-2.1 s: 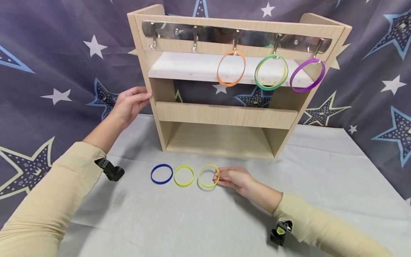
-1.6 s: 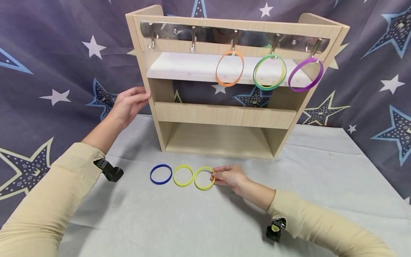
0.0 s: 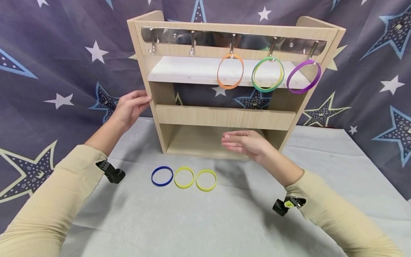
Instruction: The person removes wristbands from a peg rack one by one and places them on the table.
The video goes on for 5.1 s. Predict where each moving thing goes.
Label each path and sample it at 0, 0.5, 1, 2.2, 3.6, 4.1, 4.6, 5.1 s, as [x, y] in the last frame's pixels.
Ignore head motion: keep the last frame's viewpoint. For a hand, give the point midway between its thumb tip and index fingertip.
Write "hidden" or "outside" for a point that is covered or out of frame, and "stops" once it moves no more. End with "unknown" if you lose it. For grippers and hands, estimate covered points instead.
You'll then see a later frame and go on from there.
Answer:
orange wristband: [230, 71] [230, 71] [230, 71] [228, 72] [226, 79] [225, 94] [222, 106] [226, 119]
right hand: [221, 137] [227, 118] [230, 104] [230, 87] [230, 89] [230, 101] [229, 110] [231, 122]

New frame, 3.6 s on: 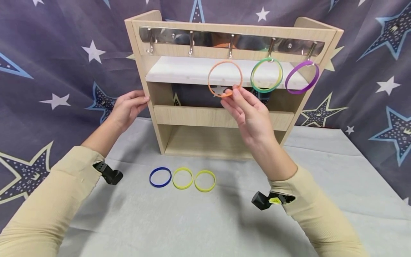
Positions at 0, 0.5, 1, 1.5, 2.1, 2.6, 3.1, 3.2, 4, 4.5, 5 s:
orange wristband: [225, 79] [223, 94] [221, 107] [224, 120] [228, 131] [230, 139] [236, 153] [238, 155] [232, 173] [229, 182] [227, 184]
right hand: [229, 89] [229, 102] [228, 111] [230, 123] [234, 133] [235, 141] [240, 153] [242, 156] [237, 172] [232, 178] [231, 178]

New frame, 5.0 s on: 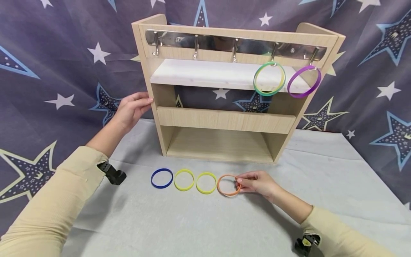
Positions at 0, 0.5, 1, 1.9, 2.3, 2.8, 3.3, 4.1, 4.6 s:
right hand: [233, 180] [235, 179] [241, 175] [251, 153] [257, 143] [263, 126] [271, 109] [274, 91] [275, 87]

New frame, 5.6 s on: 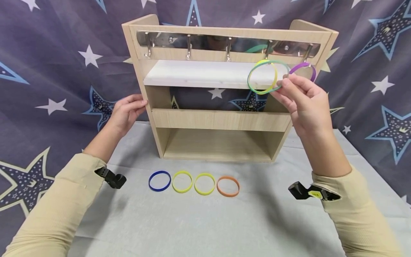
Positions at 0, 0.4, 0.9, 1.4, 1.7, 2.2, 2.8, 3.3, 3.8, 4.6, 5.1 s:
green wristband: [268, 77] [270, 84] [261, 108] [255, 125] [253, 135] [248, 147] [253, 154] [257, 158] [256, 169] [250, 185] [251, 185]
right hand: [278, 81] [280, 88] [271, 107] [264, 124] [261, 133] [255, 144] [259, 151] [264, 156] [261, 165] [253, 178] [256, 175]

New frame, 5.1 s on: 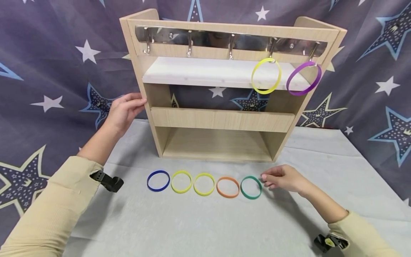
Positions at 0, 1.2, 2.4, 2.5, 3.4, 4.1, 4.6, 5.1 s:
yellow wristband: [266, 76] [266, 76] [266, 76] [266, 76] [267, 76] [274, 69] [275, 77] [275, 90]
right hand: [257, 176] [264, 132] [271, 92] [270, 91] [270, 86] [279, 77] [282, 83] [284, 95]

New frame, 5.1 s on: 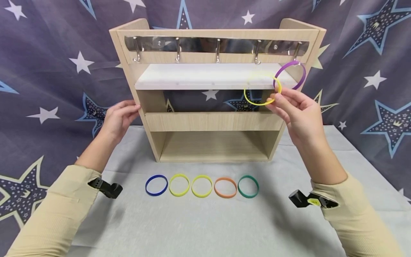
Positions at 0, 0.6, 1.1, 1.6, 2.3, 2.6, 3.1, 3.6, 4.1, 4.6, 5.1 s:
yellow wristband: [263, 90] [264, 109] [267, 119] [271, 126] [273, 142] [272, 152] [269, 165] [269, 182] [271, 187] stops
right hand: [270, 94] [272, 111] [275, 120] [278, 128] [278, 144] [277, 152] [274, 162] [272, 176] [272, 180] [275, 176] [279, 162]

